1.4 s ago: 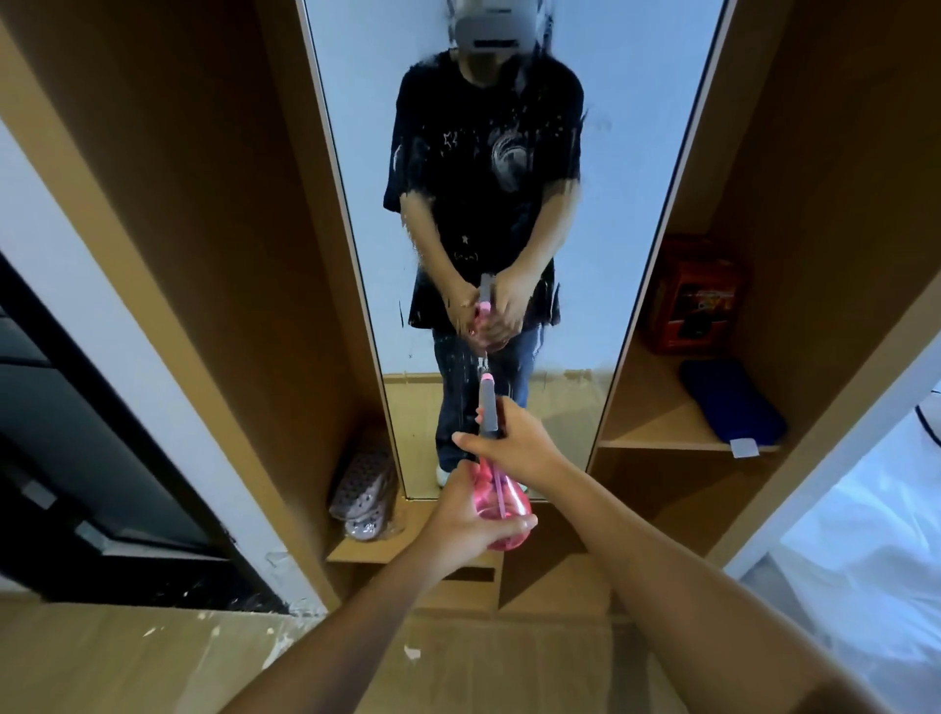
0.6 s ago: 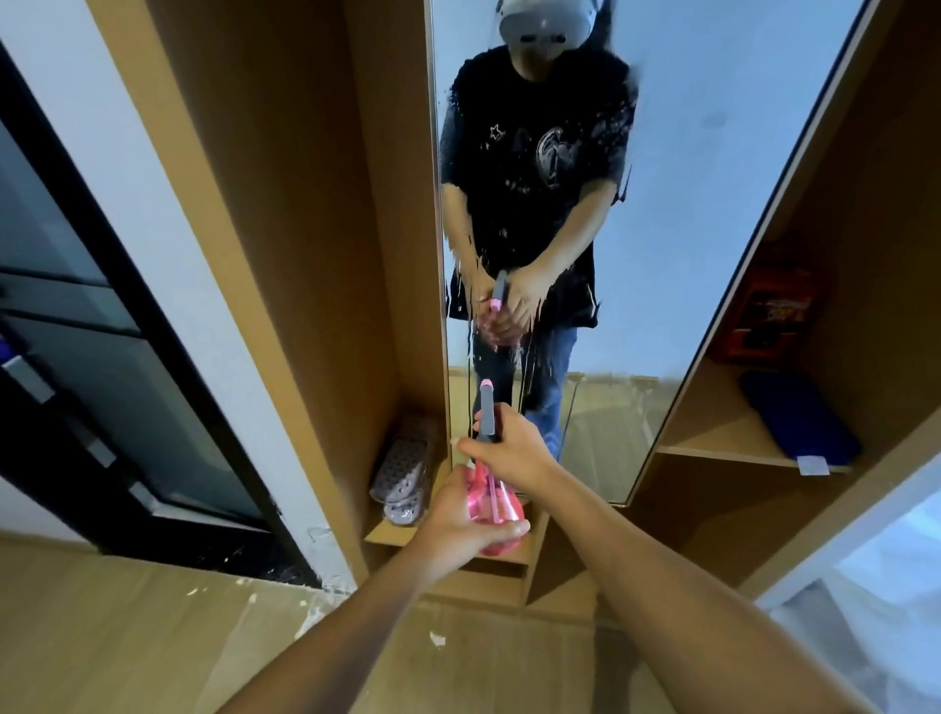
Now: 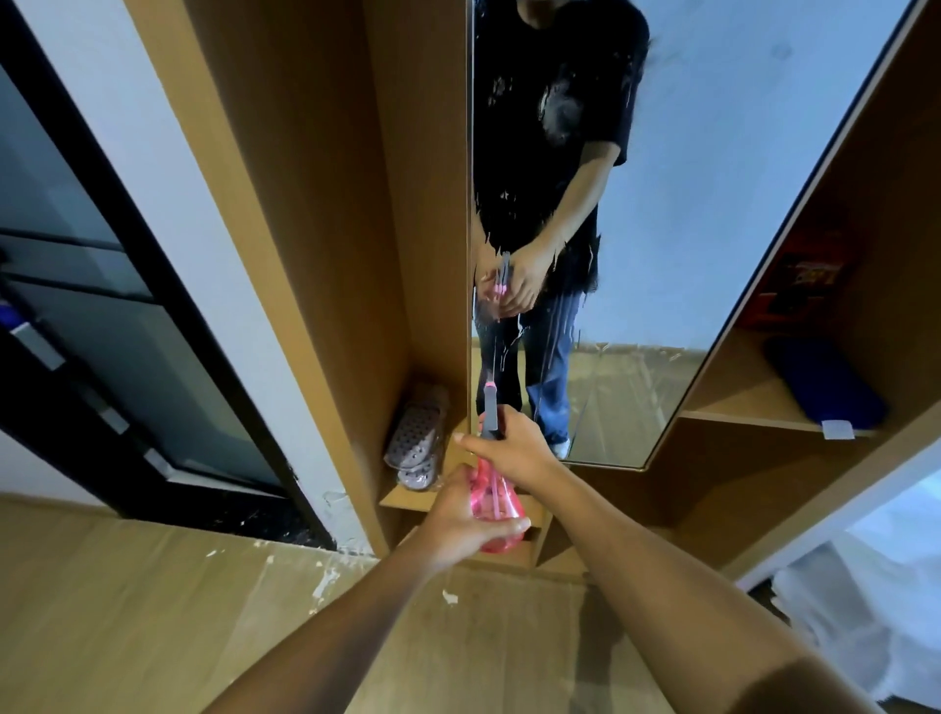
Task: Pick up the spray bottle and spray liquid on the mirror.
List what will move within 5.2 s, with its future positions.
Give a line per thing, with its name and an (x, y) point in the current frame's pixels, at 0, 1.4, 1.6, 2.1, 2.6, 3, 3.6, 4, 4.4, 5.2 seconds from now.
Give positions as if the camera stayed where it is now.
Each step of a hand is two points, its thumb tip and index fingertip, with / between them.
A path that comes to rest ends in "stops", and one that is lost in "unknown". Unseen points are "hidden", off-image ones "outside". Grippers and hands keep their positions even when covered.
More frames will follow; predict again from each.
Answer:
pink spray bottle: (496, 483) (554, 513) (571, 509) (584, 490) (623, 486) (633, 485) (663, 486) (660, 504) (636, 521) (620, 537)
left hand: (535, 527)/(498, 465) (580, 565)/(553, 507) (595, 560)/(572, 505) (618, 540)/(582, 483) (646, 533)/(631, 488) (660, 534)/(638, 486) (695, 535)/(660, 483) (690, 554)/(654, 505) (659, 567)/(638, 521) (644, 581)/(618, 526)
right hand: (457, 433)/(480, 426) (526, 458)/(548, 456) (545, 455)/(565, 450) (555, 443)/(573, 444) (598, 436)/(613, 432) (609, 435)/(625, 430) (641, 436)/(654, 433) (637, 454)/(652, 445) (615, 478)/(629, 472) (596, 502)/(608, 492)

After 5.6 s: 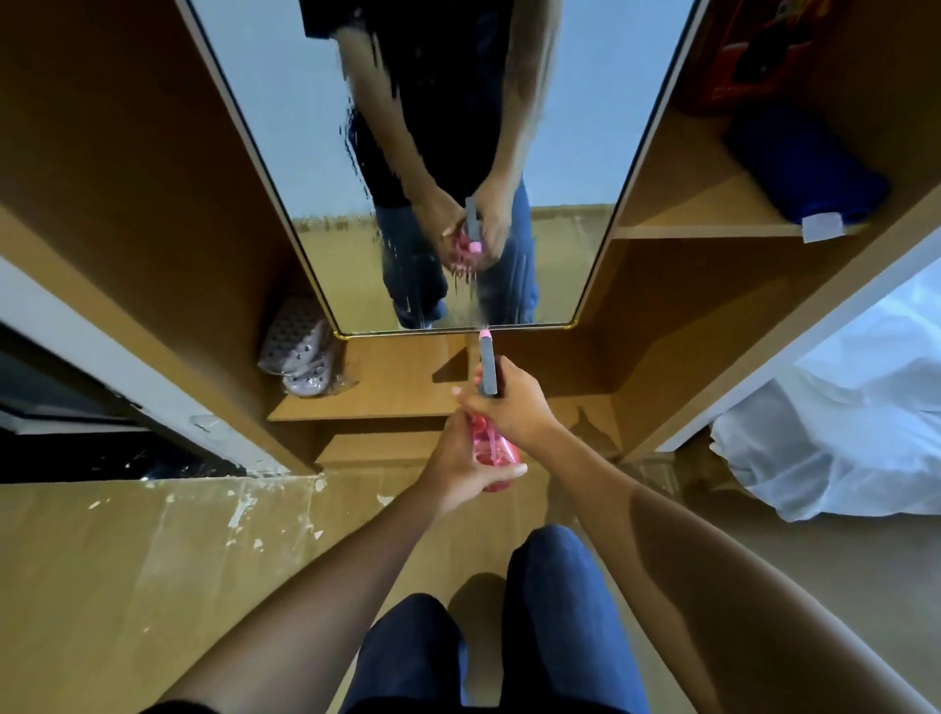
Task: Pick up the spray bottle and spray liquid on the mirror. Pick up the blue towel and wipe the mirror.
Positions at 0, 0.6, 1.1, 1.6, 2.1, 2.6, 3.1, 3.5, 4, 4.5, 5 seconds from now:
pink spray bottle: (491, 425) (429, 425) (398, 425) (377, 424) (406, 386) (581, 246) (813, 102) (799, 58) (717, 99) (698, 117) (698, 118)
left hand: (531, 471)/(498, 409) (473, 466)/(431, 401) (445, 460)/(403, 411) (423, 457)/(378, 404) (451, 444)/(402, 372) (619, 340)/(559, 272) (811, 205)/(785, 146) (809, 148)/(783, 95) (745, 157)/(689, 124) (724, 165)/(678, 131) (754, 176)/(723, 148)
right hand: (453, 388)/(473, 381) (380, 391)/(405, 369) (342, 394)/(372, 363) (314, 394)/(351, 376) (339, 351)/(386, 321) (565, 204)/(602, 190) (854, 20)/(847, 26) outside (746, 63)/(726, 63) (722, 87)/(704, 73) (798, 119)/(787, 97)

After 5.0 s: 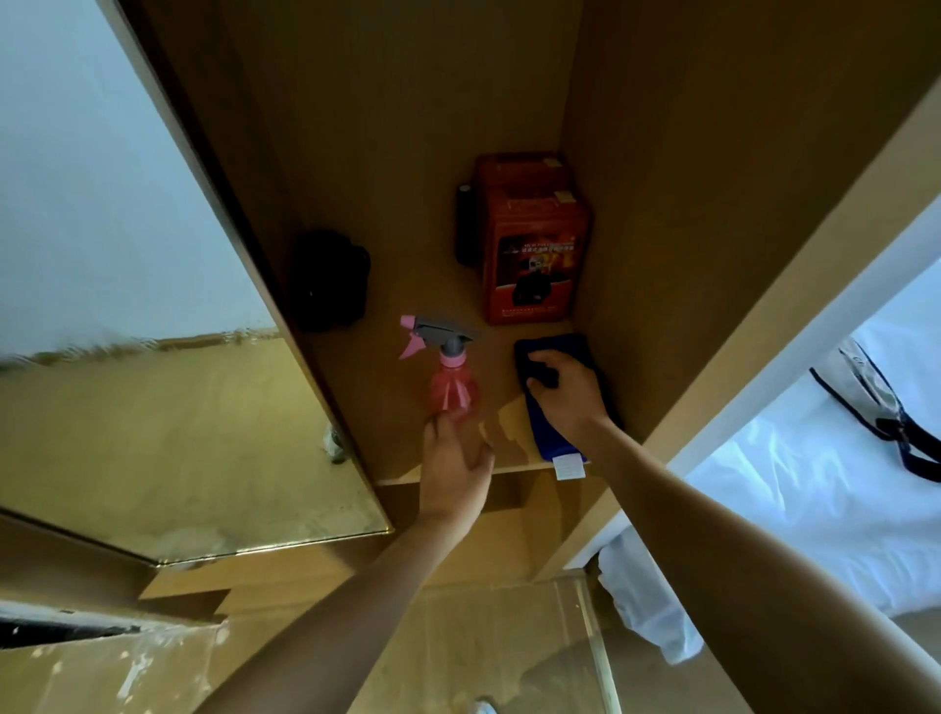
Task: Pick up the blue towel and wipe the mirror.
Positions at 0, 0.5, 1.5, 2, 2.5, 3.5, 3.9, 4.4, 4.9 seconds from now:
blue towel: (562, 395) (558, 385) (552, 378) (533, 428) (416, 555) outside outside outside outside
left hand: (487, 442)/(465, 411) (518, 414)/(516, 379) (513, 432)/(507, 404) (485, 400)/(484, 402) (363, 554)/(385, 579) outside outside outside outside
right hand: (531, 378)/(528, 352) (527, 419)/(563, 372) (583, 375)/(574, 366) (568, 398)/(553, 401) (420, 589)/(399, 591) outside/(186, 684) outside outside outside

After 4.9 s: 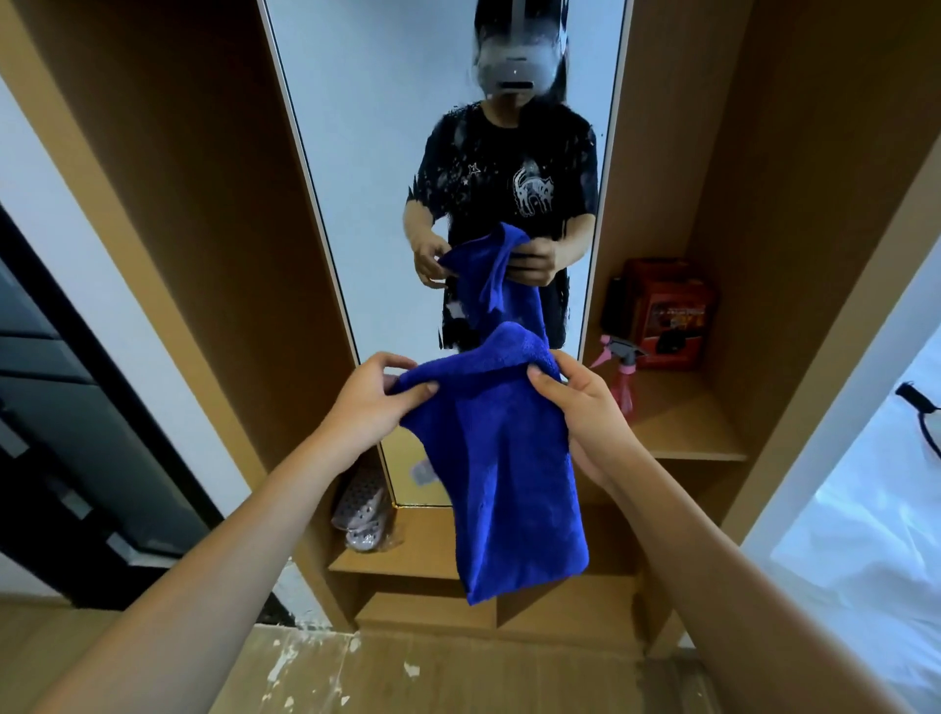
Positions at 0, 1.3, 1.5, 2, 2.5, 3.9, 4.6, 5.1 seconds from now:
blue towel: (503, 456) (440, 449) (431, 456) (460, 462) (473, 455) (423, 454) (422, 427) (458, 448)
left hand: (436, 378)/(422, 366) (398, 310)/(410, 313) (431, 328)/(432, 338) (430, 390)/(418, 351) (429, 388)/(419, 381) (396, 330)/(402, 316) (331, 314)/(351, 297) (340, 303)/(352, 306)
right hand: (530, 368)/(516, 361) (455, 448)/(465, 428) (432, 413)/(444, 413) (488, 358)/(471, 368) (512, 357)/(493, 363) (447, 474)/(450, 438) (503, 380)/(508, 393) (468, 403)/(476, 408)

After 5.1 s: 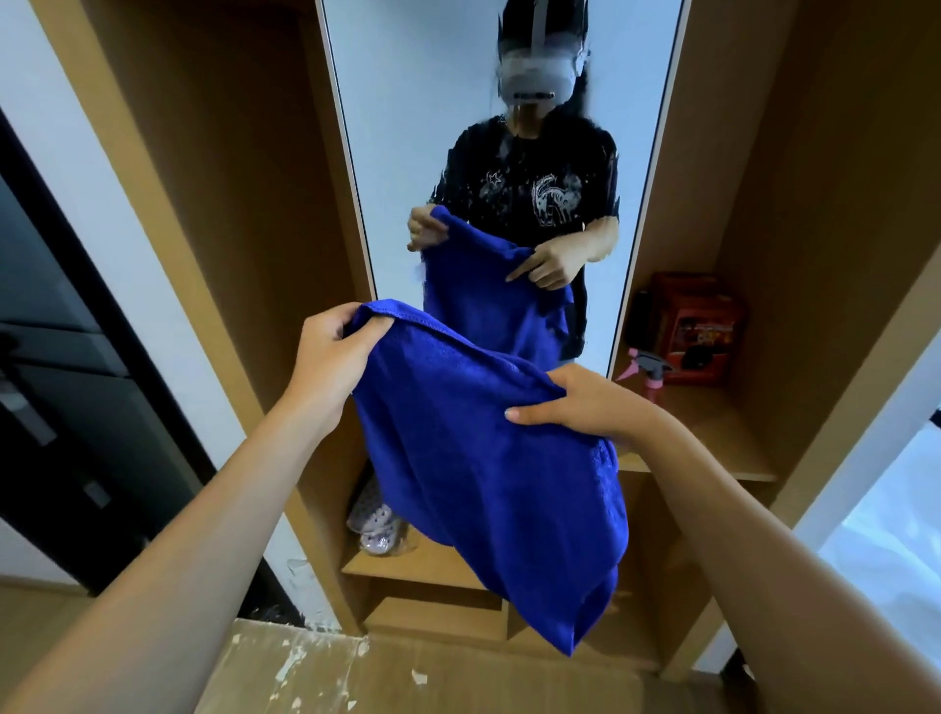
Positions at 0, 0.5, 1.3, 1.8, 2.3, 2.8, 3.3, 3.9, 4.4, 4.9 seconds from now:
blue towel: (497, 456) (487, 471) (471, 466) (473, 441) (474, 420) (455, 429) (440, 387) (458, 364) (487, 263) (496, 197)
left hand: (387, 309)/(397, 312) (438, 269)/(446, 282) (565, 371)/(561, 364) (498, 514)/(455, 410) (385, 354)/(408, 359) (404, 279)/(432, 275) (371, 247)/(389, 263) (382, 207)/(388, 234) (414, 112)/(410, 106) (417, 10)/(422, 29)
right hand: (508, 411)/(515, 417) (505, 436)/(504, 469) (454, 492)/(448, 491) unknown

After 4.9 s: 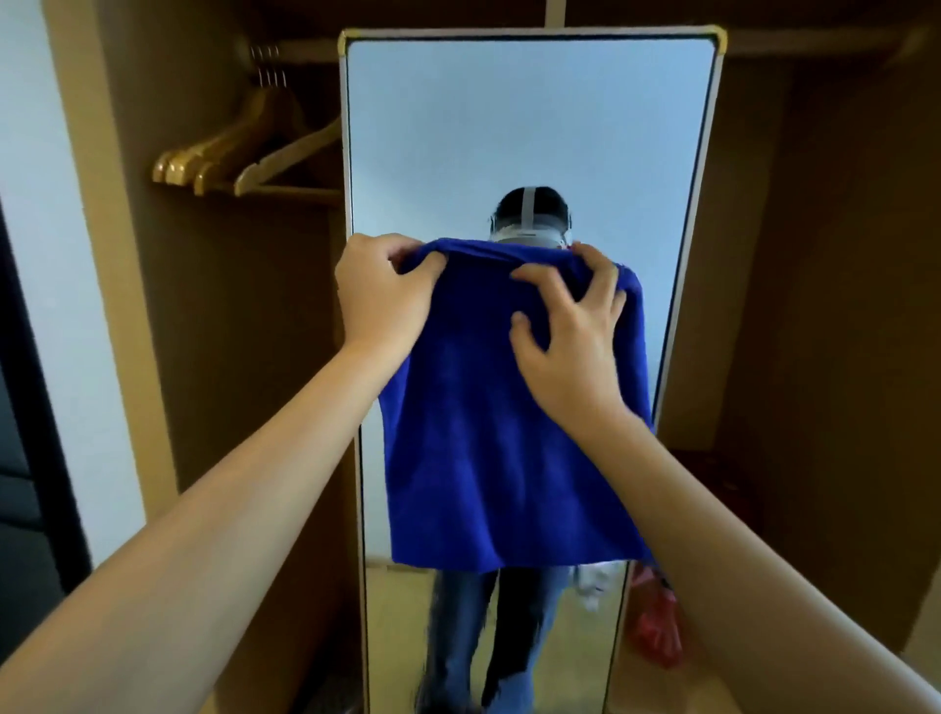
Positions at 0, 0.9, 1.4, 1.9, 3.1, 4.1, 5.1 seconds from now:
blue towel: (507, 412) (467, 341) (453, 342) (447, 337) (462, 330) (438, 283) (463, 295)
left hand: (441, 246)/(444, 260) (382, 208)/(371, 219) (379, 194)/(376, 230) (377, 194)/(375, 230) (361, 183)/(377, 231) (354, 134)/(379, 181) (391, 189)/(383, 176)
right hand: (523, 318)/(513, 278) (417, 240)/(441, 182) (487, 174)/(489, 154) (430, 198)/(460, 140) (412, 208)/(435, 133) (376, 141)/(392, 69) (404, 158)/(416, 90)

